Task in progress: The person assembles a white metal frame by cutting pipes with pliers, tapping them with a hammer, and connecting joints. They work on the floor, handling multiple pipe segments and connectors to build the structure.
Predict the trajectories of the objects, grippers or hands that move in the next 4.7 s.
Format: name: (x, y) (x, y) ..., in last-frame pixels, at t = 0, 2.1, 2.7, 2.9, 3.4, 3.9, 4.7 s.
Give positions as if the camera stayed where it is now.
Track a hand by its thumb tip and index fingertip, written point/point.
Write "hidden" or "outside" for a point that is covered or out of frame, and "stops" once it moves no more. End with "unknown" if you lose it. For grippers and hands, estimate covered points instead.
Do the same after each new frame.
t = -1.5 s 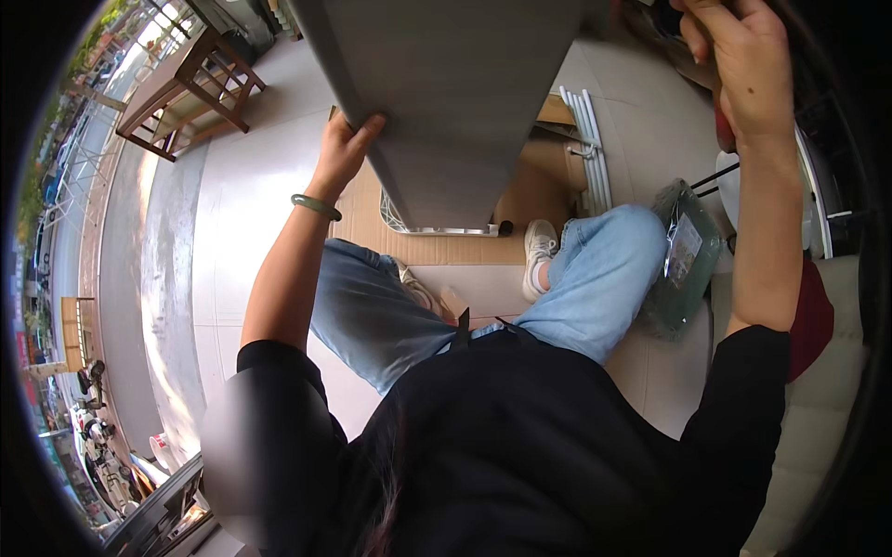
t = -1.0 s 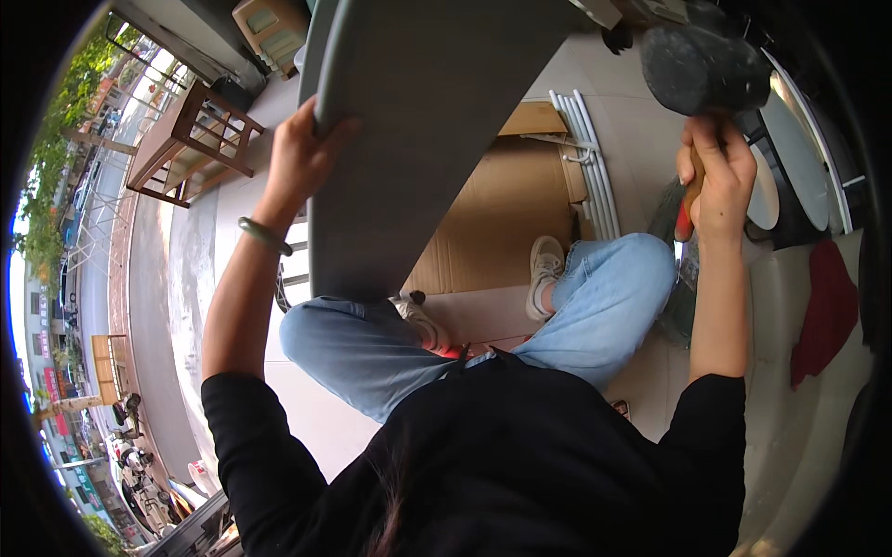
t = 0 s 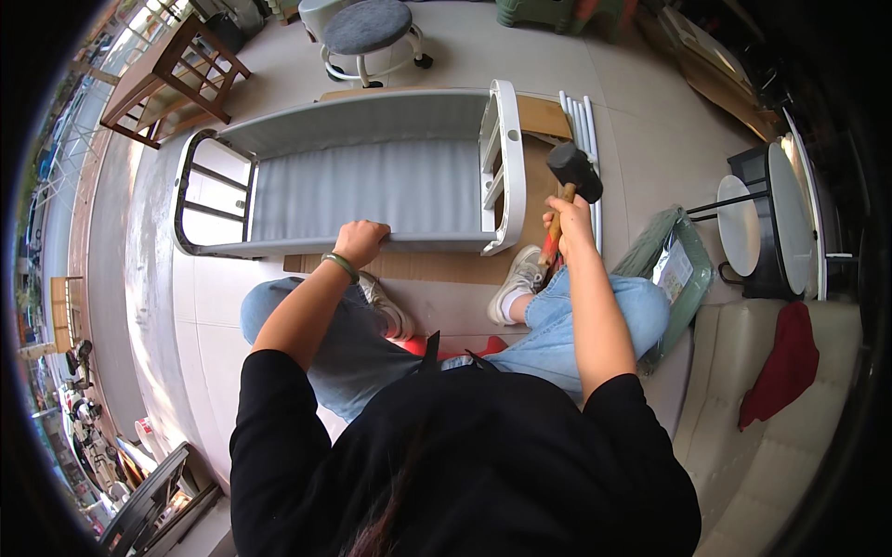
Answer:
gray fabric cart frame with white ends: (365, 178) (444, 157) (427, 178) (422, 178) (413, 166) (422, 160) (429, 156)
black rubber mallet: (567, 195) (502, 236) stops
white metal pipe with dented end: hidden (622, 182) (622, 182) (622, 182) (622, 182) (622, 182) (624, 158)
white metal pipe: hidden (617, 180) (617, 180) (617, 180) (617, 180) (617, 180) (620, 157)
left hand: (383, 239)/(382, 237) (482, 263)/(486, 250) (455, 270)/(460, 257) (449, 270)/(455, 256) (459, 270)/(458, 261) (462, 263)/(471, 256) (468, 261)/(477, 253)
right hand: (550, 195)/(553, 196) (572, 255)/(594, 238) (577, 245)/(583, 254) (561, 252)/(570, 259) (571, 251)/(578, 252) (586, 239)/(597, 240) (583, 255)/(596, 250)

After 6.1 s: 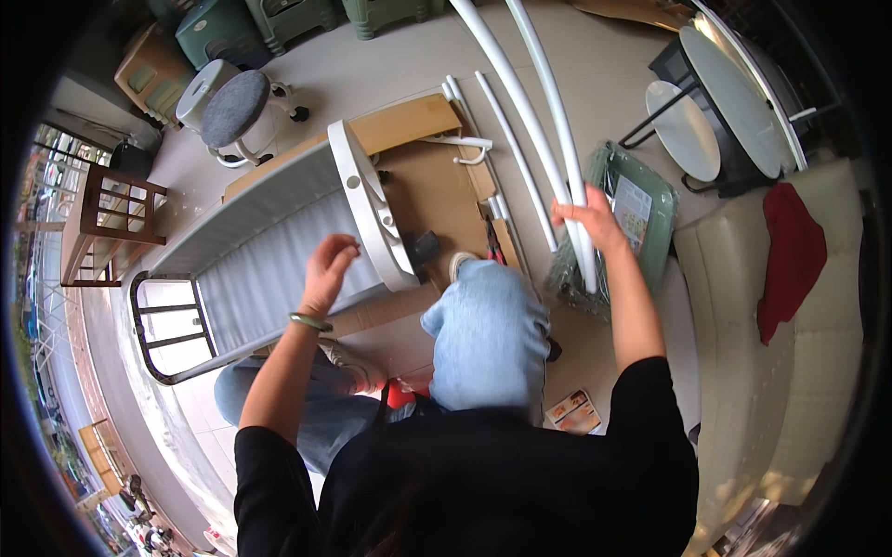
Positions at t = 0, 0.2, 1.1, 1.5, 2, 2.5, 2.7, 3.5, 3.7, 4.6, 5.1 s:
white metal pipe with dented end: (562, 125) (547, 79) (333, 64) (328, 67) (280, 147) (267, 178) (267, 190) (305, 157) (290, 150) (275, 267) (195, 368)
white metal pipe: (534, 125) (520, 86) (286, 97) (292, 96) (268, 172) (279, 256) (280, 254) (279, 267) stops
left hand: (353, 248)/(356, 242) (331, 86)/(349, 67) (292, 22)/(312, 27) (276, 42)/(284, 47) (232, 139)/(247, 139) (255, 244)/(273, 235) (275, 245)/(282, 245) (344, 183)/(333, 154) (338, 168)/(341, 138) (326, 261)/(312, 231) (237, 351)/(217, 322)
right hand: (559, 207)/(557, 199) (517, 95)/(501, 81) (262, 33)/(253, 63) (359, 47)/(332, 69) (323, 186)/(313, 142) (329, 148)/(331, 123) (304, 199)/(315, 156) (458, 164)/(464, 101) (581, 212)/(576, 191) (492, 266)/(500, 268) (494, 254)/(505, 258)

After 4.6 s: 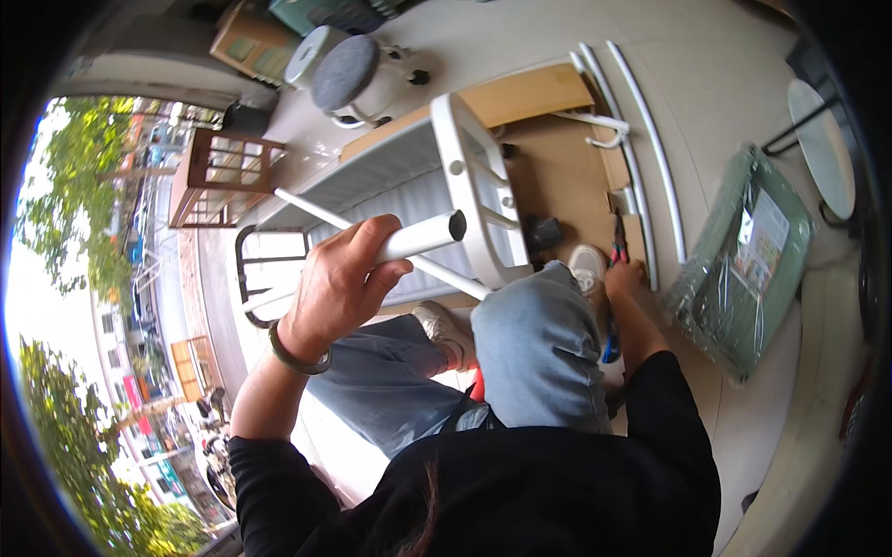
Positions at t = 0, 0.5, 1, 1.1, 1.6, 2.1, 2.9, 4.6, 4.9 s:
white metal pipe with dented end: (355, 260) (264, 346) (282, 367) (302, 368) (340, 383) (375, 433) (410, 451) (407, 465) (412, 465)
red and green long-nose pliers: (619, 248) (625, 239) (623, 248) (623, 250) (614, 291) (495, 408) (481, 441) (488, 457) (515, 450)
left hand: (408, 264)/(394, 230) (310, 335)/(291, 309) (288, 369)/(299, 341) (304, 370)/(318, 341) (363, 388)/(357, 355) (396, 439)/(397, 416) (419, 459)/(435, 444) (451, 466)/(458, 462) (462, 469)/(464, 456)
right hand: (616, 263)/(624, 267) (620, 250)/(631, 257) (625, 272)/(631, 265) (623, 287)/(625, 281) (594, 382)/(596, 371) (528, 447)/(517, 425) (527, 449)/(509, 441) (526, 459)/(524, 465) (544, 465)/(538, 462)

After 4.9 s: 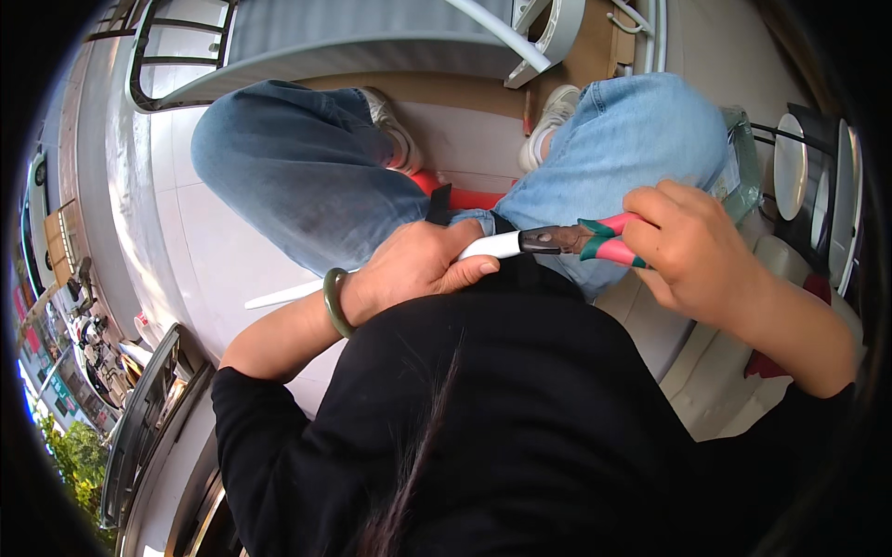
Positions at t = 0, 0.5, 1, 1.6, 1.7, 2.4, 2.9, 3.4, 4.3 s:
white metal pipe with dented end: (390, 270) (392, 268) (391, 273) (436, 261) (436, 263) (434, 243) (438, 260) (443, 253) (444, 264)
red and green long-nose pliers: (583, 240) (566, 256) (573, 251) (567, 247) (572, 249) (572, 230) (566, 247) (562, 241) (557, 252)
left hand: (499, 268)/(470, 257) (496, 280)/(460, 259) (489, 276)/(458, 270) (490, 263)/(454, 276) (491, 266)/(457, 275) (491, 254)/(465, 248) (507, 264)/(468, 255) (501, 247)/(470, 265) (503, 262)/(470, 266)
right hand: (636, 259)/(645, 249) (632, 293)/(619, 251) (654, 275)/(627, 238) (622, 243)/(628, 223) (631, 248)/(618, 223) (633, 262)/(645, 247) (618, 254)/(618, 232) (612, 225)/(616, 216) (612, 246)/(611, 229)

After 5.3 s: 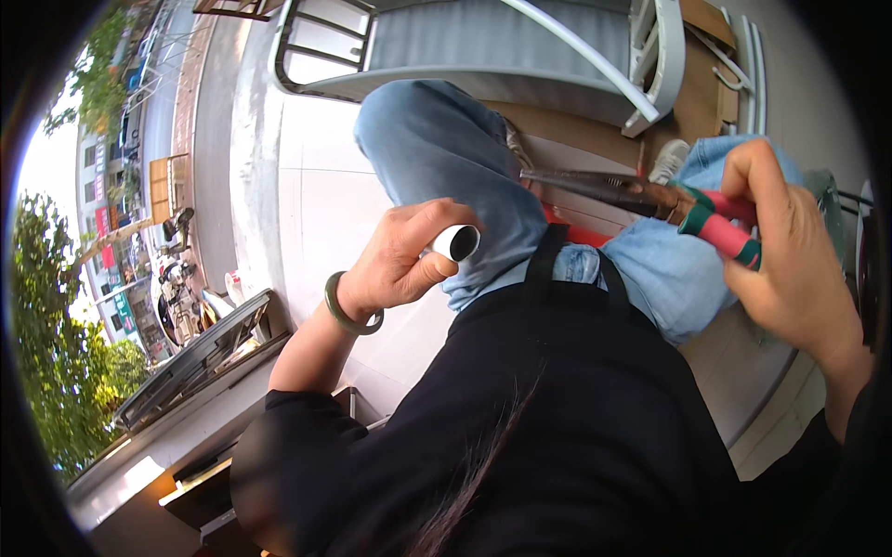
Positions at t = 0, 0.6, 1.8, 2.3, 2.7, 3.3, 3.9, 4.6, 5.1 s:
white metal pipe with dented end: (425, 251) (427, 180) (460, 220) (456, 222) (452, 221) (426, 214) (373, 124) (510, 86) (525, 119)
red and green long-nose pliers: (669, 203) (665, 259) (651, 286) (633, 294) (621, 289) (704, 247) outside (701, 140) (701, 140)
left hand: (462, 271)/(473, 228) (504, 226)/(510, 137) (571, 276)/(559, 235) (566, 285)/(549, 246) (558, 280)/(551, 243) (536, 248)/(519, 207) (485, 124)/(498, 85) (548, 109)/(526, 103) (541, 148)/(542, 131)
right hand: (737, 243)/(734, 191) (692, 340)/(697, 329) (669, 339)/(679, 354) (650, 342)/(666, 352) (650, 327)/(672, 324) (717, 288)/(745, 275) (487, 103)/(512, 65) (681, 145)/(696, 147) (703, 143)/(727, 141)

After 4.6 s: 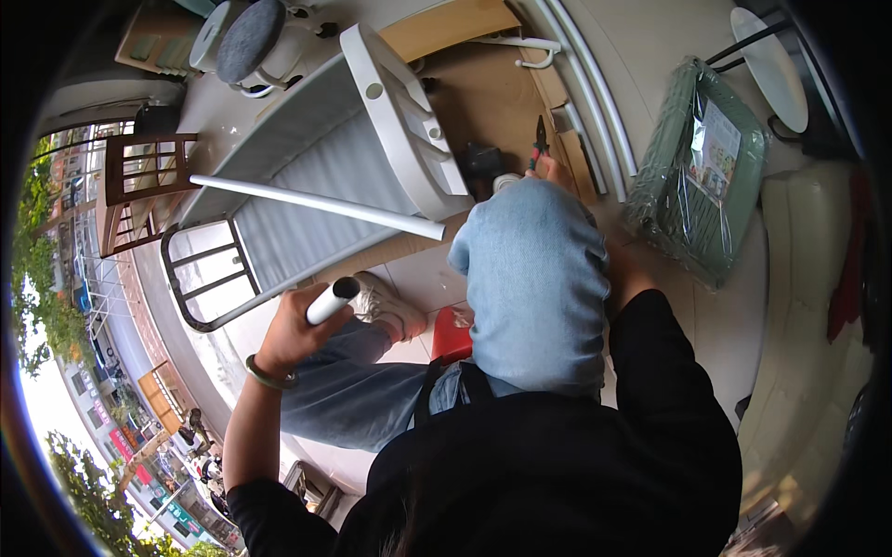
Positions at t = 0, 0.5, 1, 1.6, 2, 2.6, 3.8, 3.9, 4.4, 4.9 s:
black rubber mallet: (481, 167) (481, 167) (481, 167) (508, 178) (524, 200) (558, 99) (328, 294) (332, 297) (322, 282) (333, 286)
white metal pipe with dented end: (309, 317) (344, 320) (354, 330) (297, 366) (325, 358) (328, 368) (341, 367) stops
left hand: (347, 310)/(330, 318) (368, 335)/(359, 321) (383, 340)/(384, 329) (328, 344)/(320, 345) (340, 332)/(339, 336) (334, 334)/(332, 334) (346, 325)/(338, 325) stops
right hand: (525, 171)/(542, 157) (490, 230)/(524, 189) (481, 294)/(512, 259) (503, 207)/(509, 205) (519, 195)/(521, 196) (560, 123)/(568, 121) (340, 302)/(349, 291) (343, 302)/(351, 291) (331, 299)/(340, 287) (345, 293)/(354, 279)

